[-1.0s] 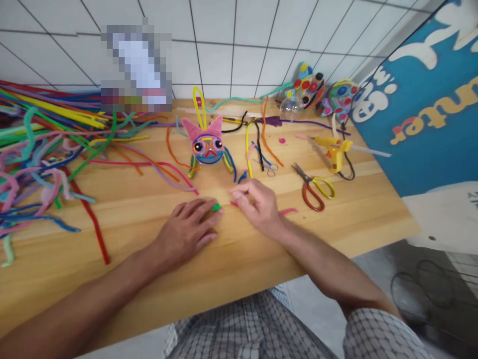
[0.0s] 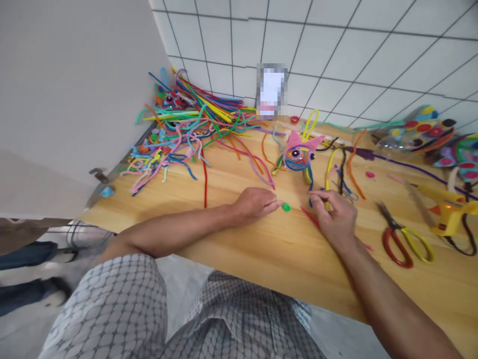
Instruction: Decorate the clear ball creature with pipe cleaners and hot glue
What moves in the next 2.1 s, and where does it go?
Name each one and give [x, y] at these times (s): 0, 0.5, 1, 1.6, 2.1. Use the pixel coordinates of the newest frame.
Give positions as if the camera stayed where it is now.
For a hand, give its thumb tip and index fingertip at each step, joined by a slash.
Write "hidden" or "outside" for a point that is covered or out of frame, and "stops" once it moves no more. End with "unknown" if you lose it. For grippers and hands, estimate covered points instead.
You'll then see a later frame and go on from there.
red pipe cleaner: [205, 178] [205, 178] [214, 174] [256, 186] [318, 218]
left hand: [281, 202]/[266, 209] [248, 176]/[239, 183] [217, 188]/[208, 194] [283, 228]/[277, 229] [308, 228]/[298, 234]
right hand: [312, 196]/[307, 197] [310, 201]/[306, 202] [306, 203]/[302, 205] [290, 221]/[280, 211] [313, 219]/[312, 216]

